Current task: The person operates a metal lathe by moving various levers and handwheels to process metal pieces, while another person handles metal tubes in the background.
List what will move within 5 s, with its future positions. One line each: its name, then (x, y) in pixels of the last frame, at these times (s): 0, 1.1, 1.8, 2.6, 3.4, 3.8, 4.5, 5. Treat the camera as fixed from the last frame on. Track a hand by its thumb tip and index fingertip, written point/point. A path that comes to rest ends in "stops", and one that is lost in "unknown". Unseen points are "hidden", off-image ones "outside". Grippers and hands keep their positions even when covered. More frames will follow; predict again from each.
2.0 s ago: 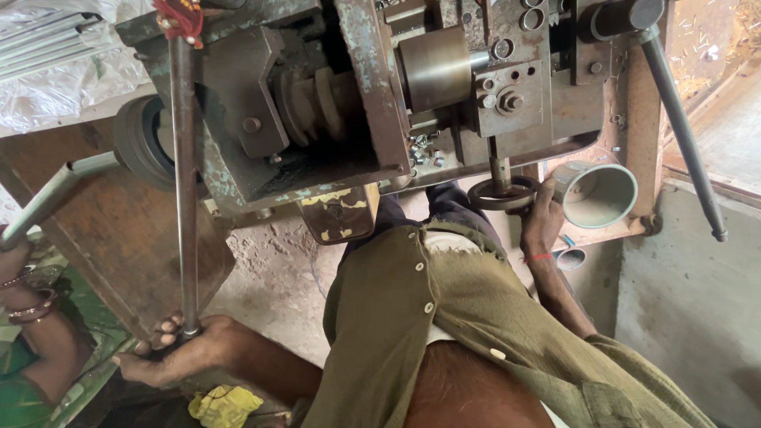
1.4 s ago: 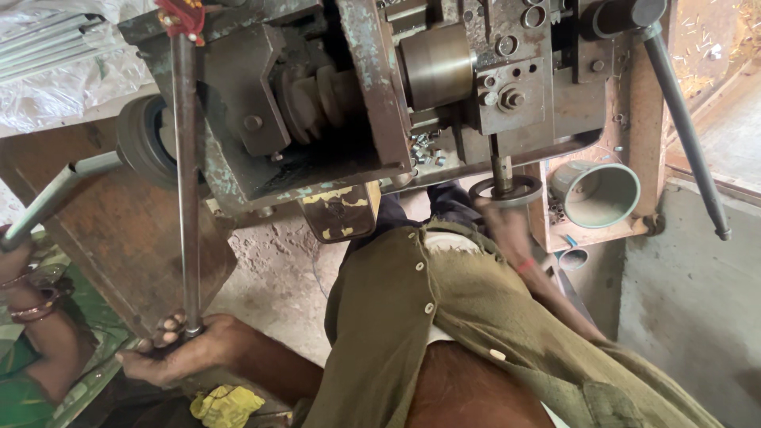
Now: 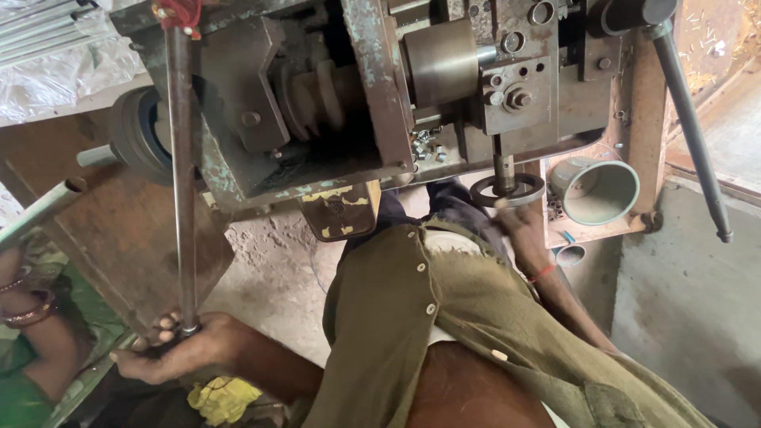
left hand: (118, 360)/(137, 337) (124, 362)/(138, 341) (160, 339)/(135, 351) (119, 359)/(144, 345) (125, 361)/(140, 338) (141, 360)/(163, 339) (120, 361)/(142, 341) (122, 358)/(143, 342)
right hand: (504, 200)/(496, 209) (499, 189)/(498, 187) (483, 208)/(477, 198) (559, 178)/(523, 182) (522, 196)/(515, 202) (513, 198)/(503, 191) (484, 205)/(480, 212) (556, 178)/(522, 187)

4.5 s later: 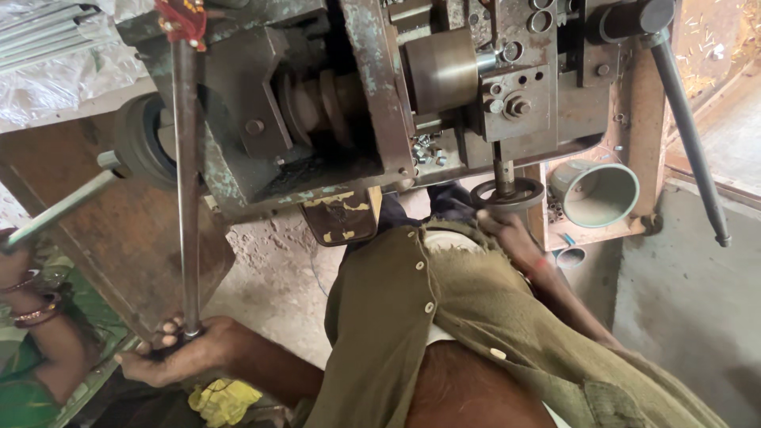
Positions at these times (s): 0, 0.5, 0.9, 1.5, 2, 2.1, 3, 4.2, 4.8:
left hand: (123, 363)/(144, 342) (124, 359)/(145, 343) (126, 365)/(147, 343) (126, 362)/(147, 343) (141, 365)/(164, 346) (139, 362)/(164, 346) (124, 361)/(148, 344) (138, 357)/(138, 344) (119, 362)/(142, 343)
right hand: (486, 209)/(482, 216) (558, 183)/(524, 191) (528, 199)/(511, 205) (490, 211)/(484, 209) (473, 206)/(471, 200) (480, 202)/(480, 197) (544, 187)/(518, 189) (522, 217)/(512, 219) (484, 215)/(479, 210)

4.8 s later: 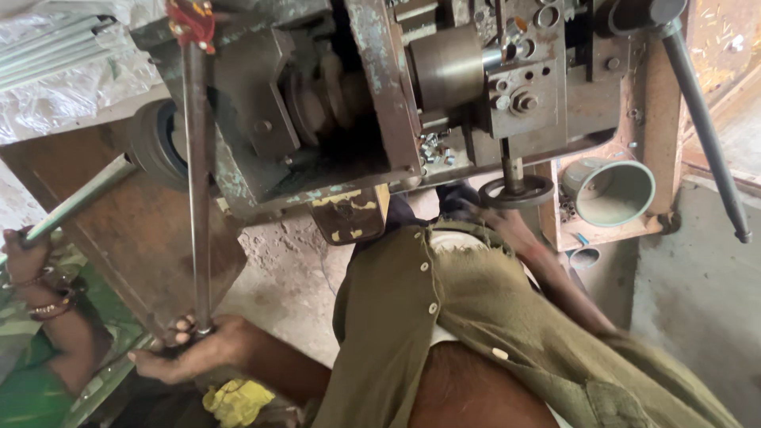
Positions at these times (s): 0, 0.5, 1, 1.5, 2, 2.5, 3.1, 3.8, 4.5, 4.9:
left hand: (135, 360)/(157, 342) (135, 357)/(159, 343) (136, 359)/(161, 344) (138, 357)/(163, 344) (153, 363)/(175, 342) (139, 356)/(162, 343) (134, 359)/(165, 344) (144, 361)/(164, 342) (140, 358)/(163, 341) (135, 362)/(164, 346)
right hand: (494, 212)/(488, 207) (522, 196)/(509, 208) (572, 176)/(537, 197) (506, 191)/(501, 192) (523, 197)/(508, 188) (525, 201)/(520, 194) (573, 177)/(534, 186) (528, 198)/(520, 200) (491, 206)/(485, 200) (494, 206)/(494, 198)

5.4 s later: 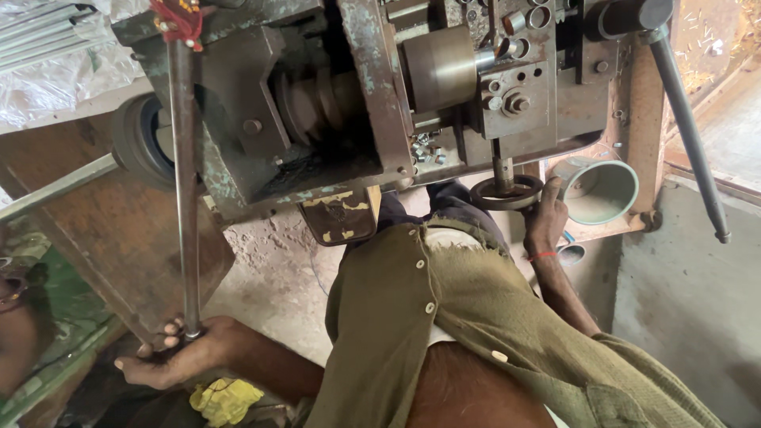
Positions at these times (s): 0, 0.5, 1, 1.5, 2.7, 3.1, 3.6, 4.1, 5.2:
left hand: (123, 364)/(156, 347) (136, 354)/(140, 350) (126, 370)/(150, 353) (120, 366)/(151, 349) (122, 367)/(158, 353) (130, 372)/(139, 349) (126, 365)/(154, 351) (117, 363)/(150, 352) (124, 371)/(144, 347)
right hand: (562, 179)/(525, 182) (488, 200)/(482, 208) (481, 210)/(475, 206) (509, 216)/(502, 221) (502, 203)/(495, 203) (523, 216)/(510, 219) (488, 202)/(473, 196) (486, 205)/(485, 202) (515, 200)/(510, 200)

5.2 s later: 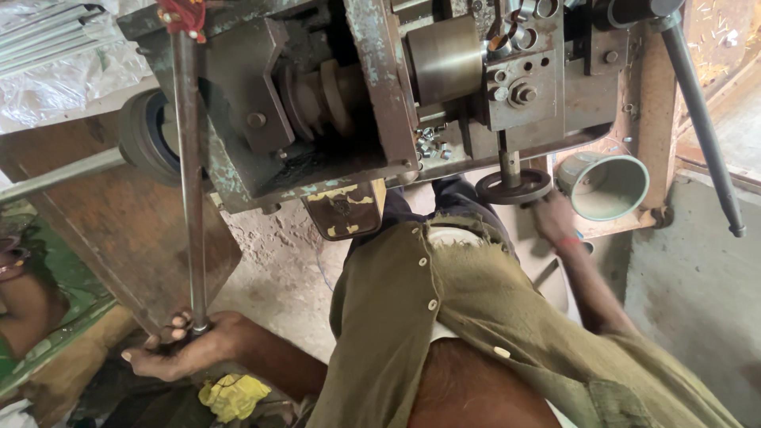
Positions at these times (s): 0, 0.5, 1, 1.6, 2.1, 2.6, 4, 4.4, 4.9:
left hand: (130, 363)/(150, 340) (141, 360)/(170, 342) (124, 356)/(155, 344) (123, 354)/(157, 342) (130, 358)/(148, 342) (140, 361)/(164, 341) (146, 351)/(138, 350) (169, 332)/(132, 357) (139, 365)/(163, 346)
right hand: (519, 195)/(515, 195) (503, 192)/(498, 187) (492, 197)/(491, 192) (570, 176)/(534, 199) (485, 186)/(481, 188) (501, 192)/(493, 187) (567, 176)/(532, 193) (511, 190)/(506, 188) (509, 193)/(502, 187)

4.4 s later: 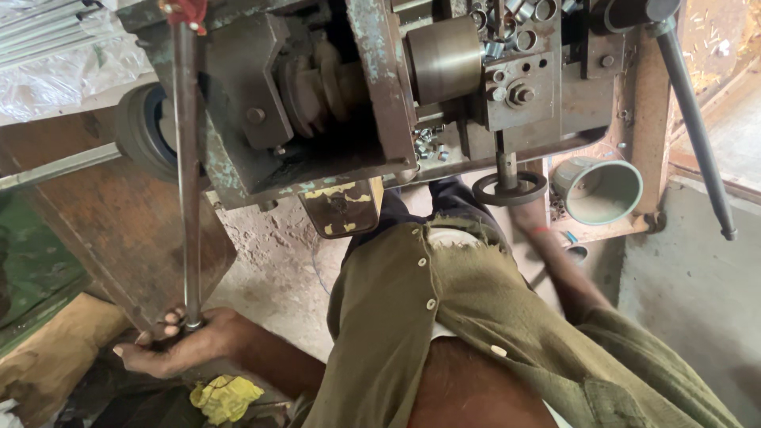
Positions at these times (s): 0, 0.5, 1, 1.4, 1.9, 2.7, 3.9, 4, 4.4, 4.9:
left hand: (162, 325)/(124, 349) (131, 357)/(156, 339) (138, 352)/(130, 338) (138, 345)/(127, 342) (133, 349)/(134, 341) (155, 344)/(144, 350) (122, 353)/(145, 333) (123, 355)/(137, 332) (159, 318)/(119, 351) (136, 358)/(153, 341)
right hand: (506, 187)/(502, 185) (504, 190)/(497, 185) (499, 192)/(498, 185) (558, 173)/(523, 177) (550, 176)/(524, 191) (504, 188)/(497, 184) (561, 176)/(526, 180) (562, 173)/(527, 185) (485, 189)/(484, 186) (500, 198)/(488, 191)

